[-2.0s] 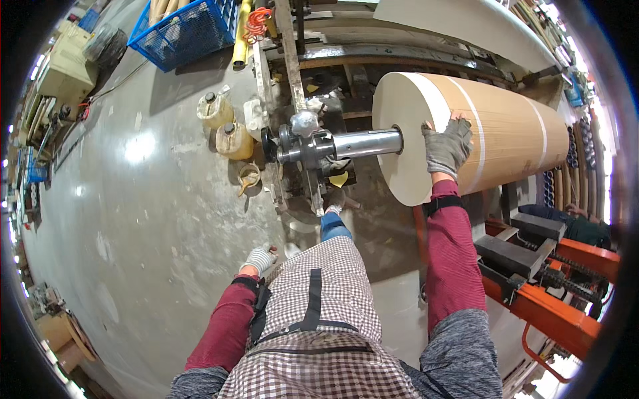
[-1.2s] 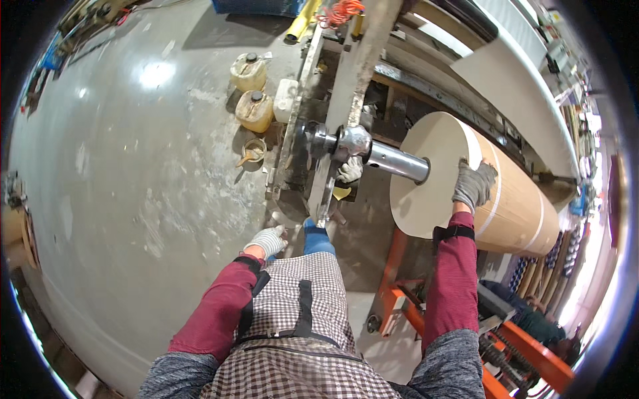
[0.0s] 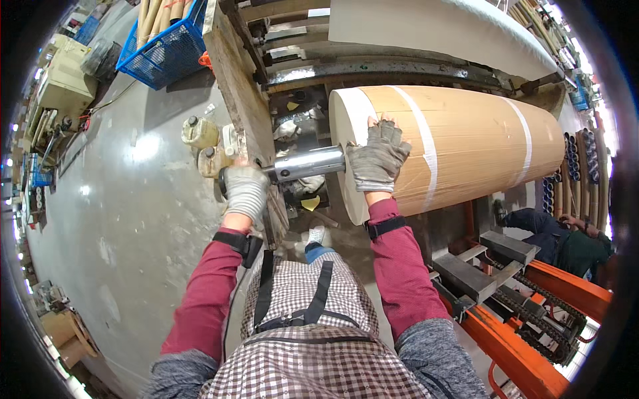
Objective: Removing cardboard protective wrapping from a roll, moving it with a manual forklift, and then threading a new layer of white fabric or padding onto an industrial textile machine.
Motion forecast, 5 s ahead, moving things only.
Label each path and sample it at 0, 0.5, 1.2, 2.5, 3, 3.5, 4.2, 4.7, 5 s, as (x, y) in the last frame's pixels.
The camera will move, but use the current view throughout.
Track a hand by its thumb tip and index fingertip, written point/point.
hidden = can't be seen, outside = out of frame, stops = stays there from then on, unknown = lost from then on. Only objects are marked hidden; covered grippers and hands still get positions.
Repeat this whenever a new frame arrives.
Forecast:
large cardboard-wrapped roll: (454, 148) (441, 161) (441, 164) (449, 133) (464, 110) (458, 114) (459, 104) (452, 91) (407, 122)
left hand: (270, 190)/(271, 178) (274, 220)/(279, 211) (239, 192)/(239, 175) (324, 170)/(325, 163) (327, 172)/(322, 181) (309, 209)/(304, 209) (329, 203)/(323, 206) (334, 196)/(327, 198) (362, 168)/(350, 174)
right hand: (352, 142)/(375, 117) (342, 136)/(362, 119) (370, 171)/(403, 165) (337, 167)/(334, 157) (329, 169)/(324, 153) (335, 179)/(334, 165) (347, 177)/(345, 164) (347, 177)/(342, 166) (354, 164)/(349, 154)

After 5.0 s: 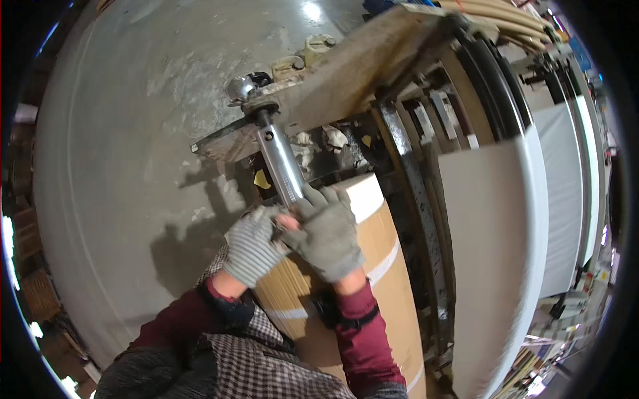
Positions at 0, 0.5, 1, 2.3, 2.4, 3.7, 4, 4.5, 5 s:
large cardboard-wrapped roll: (344, 289) (344, 283) (363, 321) hidden hidden hidden hidden hidden hidden
orange manual forklift: outside outside outside outside outside (291, 398) outside outside outside
left hand: (295, 233)/(284, 218) (309, 230)/(296, 208) (303, 229)/(310, 200) outside outside outside outside outside outside
right hand: (291, 221)/(304, 211) (315, 250)/(336, 229) (328, 260)/(348, 251) (114, 372)/(117, 373) (114, 373)/(118, 374) outside outside outside outside

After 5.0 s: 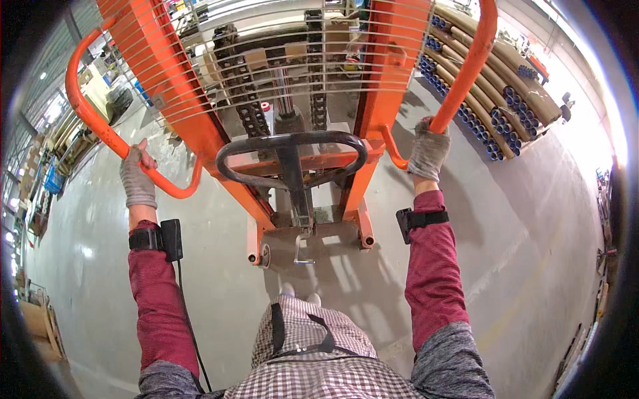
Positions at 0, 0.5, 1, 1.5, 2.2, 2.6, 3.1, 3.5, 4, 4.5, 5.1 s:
orange manual forklift: (285, 115) (302, 129) (295, 118) (293, 116) (272, 113) (253, 122) (243, 117) (232, 103) (239, 266) stops
left hand: (136, 142)/(145, 139) (131, 185)/(134, 194) (128, 177)/(126, 184) (123, 192)/(121, 196) (121, 176)/(118, 183) (111, 185)/(112, 192) (100, 200)/(107, 208) (103, 204)/(109, 214) (151, 246)/(145, 253) (406, 93)/(400, 97) (416, 117)/(413, 118)
right hand: (423, 117)/(425, 120) (446, 159)/(449, 163) (433, 140)/(437, 142) (439, 132)/(445, 134) (427, 110)/(437, 111) (416, 96)/(424, 96) (418, 92)/(426, 86) (449, 96)/(445, 83) (526, 75)/(521, 75) (512, 56)/(508, 54) outside

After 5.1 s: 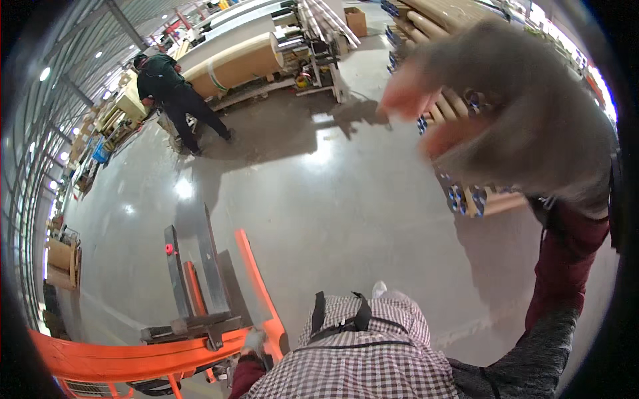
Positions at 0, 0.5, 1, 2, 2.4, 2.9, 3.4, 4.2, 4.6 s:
utility knife: hidden hidden hidden hidden hidden hidden hidden (299, 32) (268, 41)
left hand: (252, 343)/(253, 338) (275, 281)/(274, 283) (284, 142)/(284, 145) (268, 123)/(268, 127) (252, 87)/(250, 88) (250, 67)/(249, 70) (249, 62)/(247, 66) (234, 58)/(231, 60) (234, 57)/(231, 58)
right hand: (422, 166)/(377, 101) outside outside outside outside (309, 15)/(309, 15) (313, 14)/(315, 16) (297, 31)/(300, 31) (265, 43)/(268, 43)

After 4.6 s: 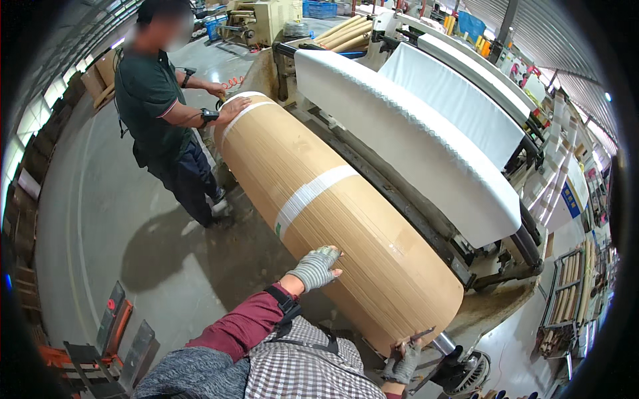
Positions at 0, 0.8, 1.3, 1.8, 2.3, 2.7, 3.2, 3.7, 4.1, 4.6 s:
large cardboard-wrapped roll: (334, 219) (345, 235) (340, 236) (334, 237) stops
utility knife: (419, 336) (416, 329) (412, 335) (413, 313) (404, 302) (412, 285) (401, 237) (399, 259) (388, 267) (371, 255)
left hand: (338, 272)/(338, 254) (332, 249)/(341, 229) (333, 238)/(343, 222) (322, 248)/(334, 228) (341, 235)/(352, 225) (343, 222)/(356, 210) (342, 228)/(354, 215) (273, 196)/(307, 169) (195, 178)/(225, 137) (183, 145)/(217, 115)
right hand: (407, 341)/(417, 330) (406, 330)/(404, 328) (404, 334)/(401, 331) (406, 315)/(401, 314) (396, 305)/(393, 305) (403, 288)/(398, 288) (403, 241)/(396, 237) (396, 260)/(391, 259) (386, 267)/(382, 267) (370, 256)/(366, 255)

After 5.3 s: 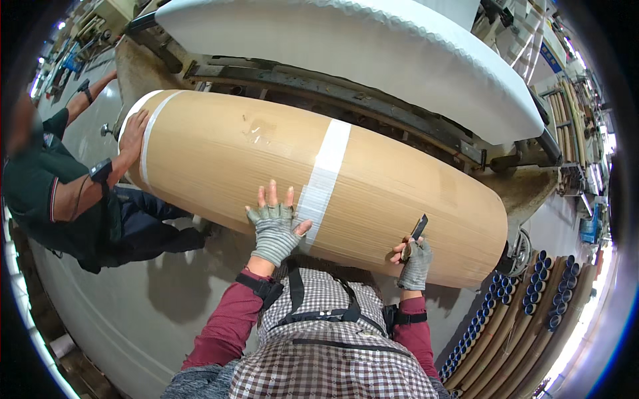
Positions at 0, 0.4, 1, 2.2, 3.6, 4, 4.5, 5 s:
utility knife: (416, 232) (422, 211) (412, 264) (325, 243) (325, 216) (323, 221) (317, 213) (301, 237)
left hand: (310, 226)/(289, 189) (313, 202)/(293, 167) (296, 207)/(285, 173) (261, 210)/(278, 163) (260, 186)/(272, 167) (260, 185)/(273, 171) (256, 183)/(270, 172) (256, 202)/(264, 187)
right hand: (412, 238)/(407, 240) (420, 217)/(414, 219) (401, 274)/(399, 266) (319, 252)/(316, 254) (324, 229)/(324, 232) (321, 238)/(323, 234) (318, 228)/(319, 229) (298, 252)/(294, 250)

